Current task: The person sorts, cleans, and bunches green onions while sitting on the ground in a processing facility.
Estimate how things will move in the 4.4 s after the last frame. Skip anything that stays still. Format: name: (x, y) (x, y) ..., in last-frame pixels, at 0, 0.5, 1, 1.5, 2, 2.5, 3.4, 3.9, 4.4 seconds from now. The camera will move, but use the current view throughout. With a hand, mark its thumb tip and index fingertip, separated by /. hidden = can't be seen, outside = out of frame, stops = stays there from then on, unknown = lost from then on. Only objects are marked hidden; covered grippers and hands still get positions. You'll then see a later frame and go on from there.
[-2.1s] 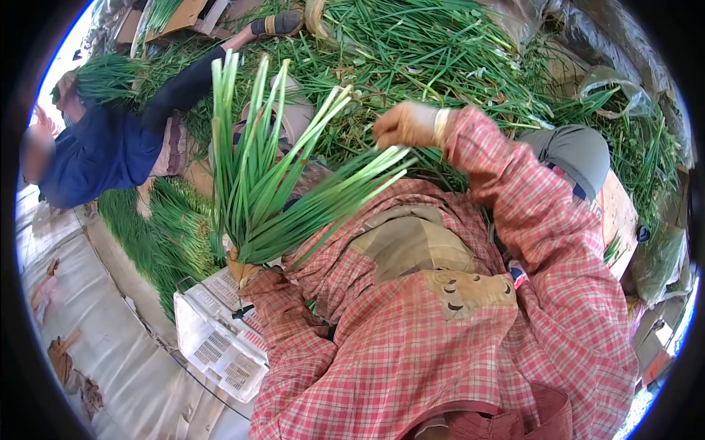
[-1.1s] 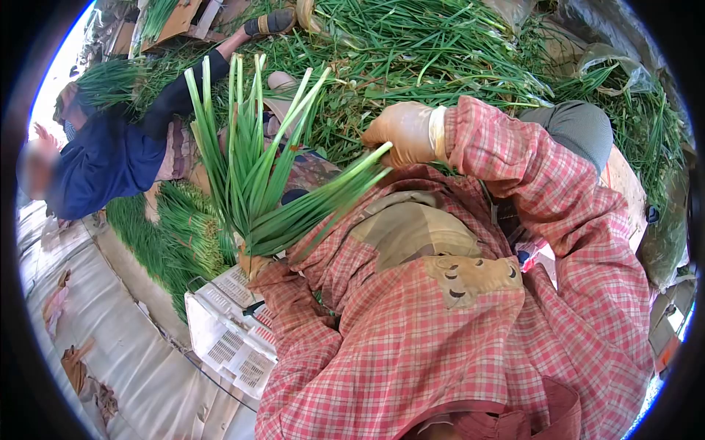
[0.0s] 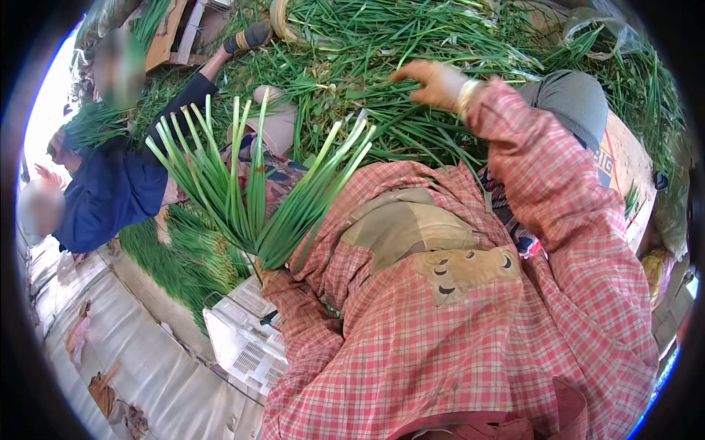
bunch of trimmed green onions: (260, 207) (260, 210) (147, 234) (387, 104) (529, 20) (411, 114) (399, 122) (396, 109) (383, 79)
left hand: (257, 249)/(261, 242) (256, 255)/(259, 249) (61, 297)/(85, 290) (489, 221)/(464, 217) (379, 264)/(394, 191) (340, 42)/(378, 5) (322, 55)/(364, 14) (342, 53)/(380, 25) (244, 78)/(259, 76)
right hand: (415, 92)/(394, 74) (383, 141)/(379, 138) (375, 171)/(356, 147) (419, 15)/(327, 34) (557, 74)/(517, 41) (440, 201)/(448, 116) outside outside/(233, 10) unknown

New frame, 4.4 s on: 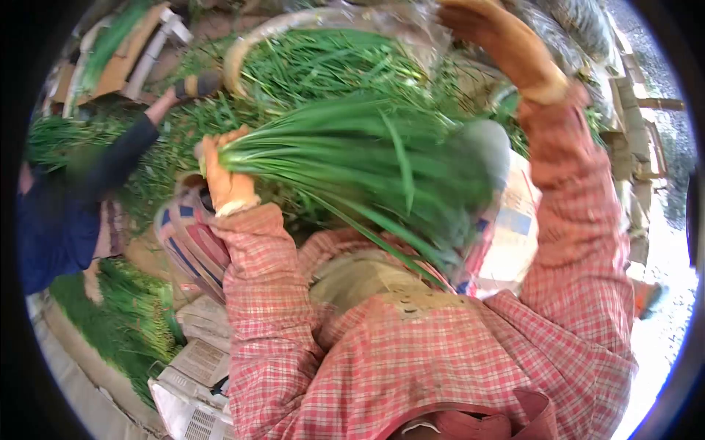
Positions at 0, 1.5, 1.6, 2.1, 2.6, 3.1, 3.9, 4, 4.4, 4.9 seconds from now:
bunch of trimmed green onions: (342, 159) (554, 292) (541, 284) (534, 257) (558, 210) stops
large bunch of leafy green onions: hidden hidden hidden hidden hidden hidden (353, 93) (353, 93) (364, 77) (357, 93)
left hand: (209, 142)/(225, 143) (606, 239)/(600, 225) (582, 215)/(569, 193) (295, 115)/(277, 105) (365, 86)/(360, 64) (370, 179)/(380, 162) (367, 174)/(376, 159) (365, 162)/(373, 148) (395, 102)/(394, 102) (379, 104)/(390, 104)
right hand: (487, 17)/(443, 6) (568, 279)/(590, 256) (559, 264)/(578, 251) (550, 212)/(571, 207) (377, 92)/(367, 71) (373, 200)/(375, 195) (409, 121)/(409, 88) (410, 117)/(407, 88) (413, 81)/(406, 63) (391, 111)/(398, 95)

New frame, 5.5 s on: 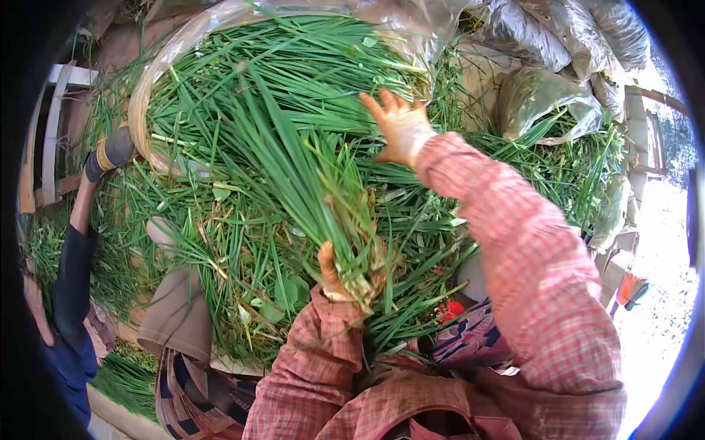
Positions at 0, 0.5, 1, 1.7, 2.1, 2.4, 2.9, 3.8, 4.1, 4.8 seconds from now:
large bunch of leafy green onions: (308, 192) (162, 241) (216, 225) (210, 338) (283, 405) (294, 394) (300, 397) (275, 324) hidden outside
left hand: (325, 248)/(354, 208) (238, 318)/(261, 256) (248, 332)/(266, 263) outside outside outside outside outside/(330, 431) outside outside
right hand: (381, 151)/(366, 92) (408, 66)/(398, 32) (391, 135)/(387, 101) unknown

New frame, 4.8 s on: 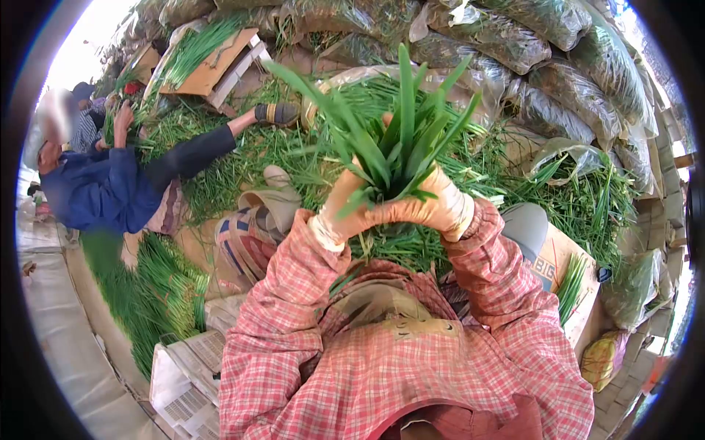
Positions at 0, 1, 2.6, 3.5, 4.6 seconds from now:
large bunch of leafy green onions: (394, 165) (370, 149) (233, 275) (209, 222) (195, 227)
left hand: (389, 197)/(393, 141) (298, 204)/(251, 140) (100, 273)/(91, 240) unknown
right hand: (371, 220)/(371, 137) (341, 136)/(344, 135) (304, 231)/(279, 180) (383, 203)/(386, 195) (332, 253)/(321, 217)

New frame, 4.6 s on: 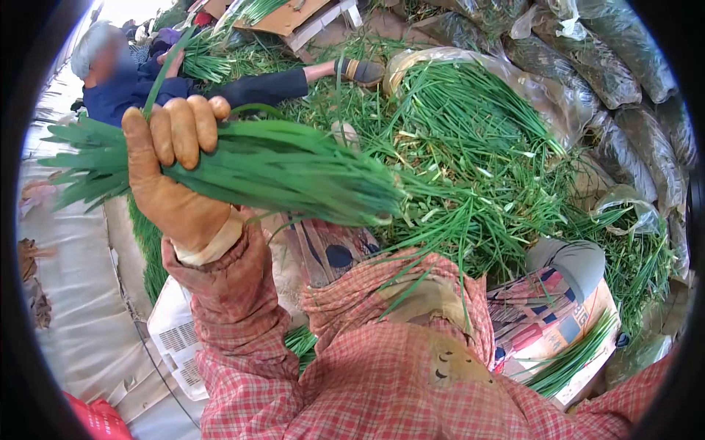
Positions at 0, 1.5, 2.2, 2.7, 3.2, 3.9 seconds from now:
large bunch of leafy green onions: (253, 167) (247, 196) (257, 206) (282, 204) (318, 208) (327, 207)
left hand: (125, 116)/(159, 165) (120, 202)/(146, 230) (142, 220)/(164, 239) (158, 232)/(179, 249) (200, 258)/(216, 270) (224, 261)/(239, 270)
right hand: (396, 233)/(395, 191) (442, 238)/(442, 213) (463, 263)/(464, 244) (582, 217)/(586, 165) (495, 177)/(495, 178) (413, 161)/(424, 158)

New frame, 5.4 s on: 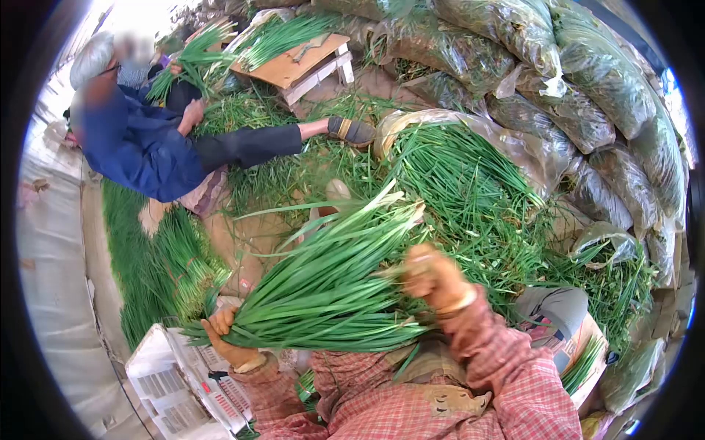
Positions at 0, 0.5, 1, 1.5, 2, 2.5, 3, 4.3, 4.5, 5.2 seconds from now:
large bunch of leafy green onions: (319, 291) (318, 296) (327, 292) (320, 313) (325, 309) (328, 307) (335, 315) (343, 312) (348, 311) (334, 318)
left hand: (203, 319)/(219, 333) (199, 317)/(217, 332) (203, 311)/(217, 329) (181, 325)/(200, 344) (188, 315)/(205, 334) (193, 305)/(209, 325) (204, 317)/(218, 336) (227, 343)/(241, 359) (231, 346)/(245, 359) (216, 359)/(233, 372)
right hand: (423, 255)/(415, 257) (411, 239)/(410, 229) (437, 226)/(437, 208) (472, 272)/(474, 265) (408, 211)/(403, 206) (480, 219)/(483, 220) (396, 234)/(397, 238) (498, 189)/(497, 195) (544, 236)/(540, 230) (403, 375)/(404, 370)

